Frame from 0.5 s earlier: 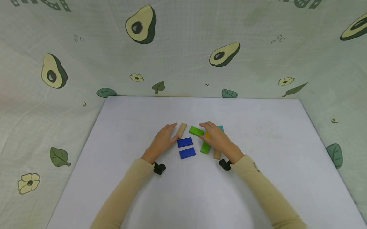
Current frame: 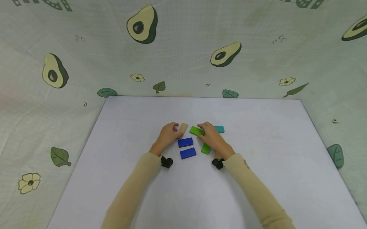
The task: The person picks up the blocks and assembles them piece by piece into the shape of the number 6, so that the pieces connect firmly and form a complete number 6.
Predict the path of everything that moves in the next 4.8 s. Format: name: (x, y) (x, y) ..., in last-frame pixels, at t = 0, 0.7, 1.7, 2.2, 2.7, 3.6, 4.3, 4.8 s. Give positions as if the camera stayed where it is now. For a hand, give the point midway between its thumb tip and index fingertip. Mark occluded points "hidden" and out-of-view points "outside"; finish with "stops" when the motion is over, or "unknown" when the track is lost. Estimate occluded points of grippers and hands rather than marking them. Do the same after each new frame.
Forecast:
plain wooden block: (182, 130) (183, 130) (186, 123) (188, 120) stops
green block: (197, 131) (196, 131) (195, 130) (192, 133) (185, 135) stops
blue block: (185, 142) (185, 142) (185, 142) (185, 143) (177, 146) stops
left hand: (181, 130) (183, 131) (186, 123) stops
right hand: (199, 131) (198, 133) (196, 132) (193, 133) (186, 136) (186, 135) stops

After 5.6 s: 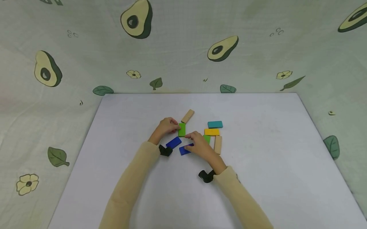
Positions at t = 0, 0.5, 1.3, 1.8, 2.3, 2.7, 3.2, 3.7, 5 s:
blue block: (187, 149) (187, 150) (187, 150) (189, 148) (187, 144) (187, 142) (183, 144) stops
right hand: (185, 143) (188, 149) (189, 151) (190, 150) (188, 147) (188, 145) (185, 147) stops

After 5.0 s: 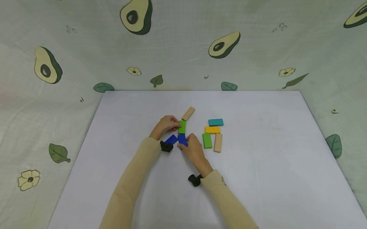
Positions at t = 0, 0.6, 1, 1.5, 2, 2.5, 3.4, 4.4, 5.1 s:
green block: (207, 141) (207, 141) (207, 141) (207, 141) (206, 140) (205, 140) (204, 140) (204, 144) (194, 154)
left hand: (180, 125) (180, 125) (179, 128) (178, 134) (179, 139) stops
right hand: (183, 143) (188, 141) (200, 144) (208, 143) (208, 142) (207, 142) (207, 142) (206, 146) (196, 157)

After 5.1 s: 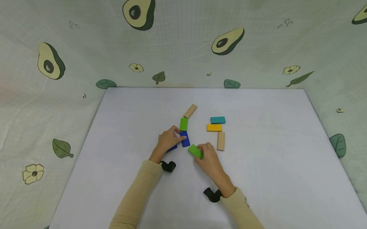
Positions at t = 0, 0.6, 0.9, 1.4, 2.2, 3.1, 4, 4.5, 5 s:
right hand: (197, 154) (195, 155) (194, 155) (192, 155) (193, 155) (193, 153) (222, 141) (225, 137) (223, 136)

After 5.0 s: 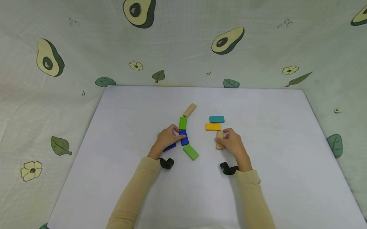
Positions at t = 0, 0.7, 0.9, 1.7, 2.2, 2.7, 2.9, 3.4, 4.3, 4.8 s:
plain wooden block: (220, 140) (220, 140) (220, 142) (216, 148) (215, 151) (211, 153) (212, 153) (210, 155) stops
right hand: (222, 136) (223, 136) (223, 137) (223, 143) (220, 146) (218, 150) (219, 151) (219, 157) stops

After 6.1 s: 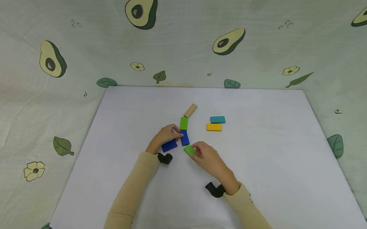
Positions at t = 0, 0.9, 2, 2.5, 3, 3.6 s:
blue block: (169, 146) (168, 146) (182, 147) (199, 146) (216, 143) (224, 145)
right hand: (192, 153) (171, 147) (186, 148) (201, 149) (219, 147) (227, 148)

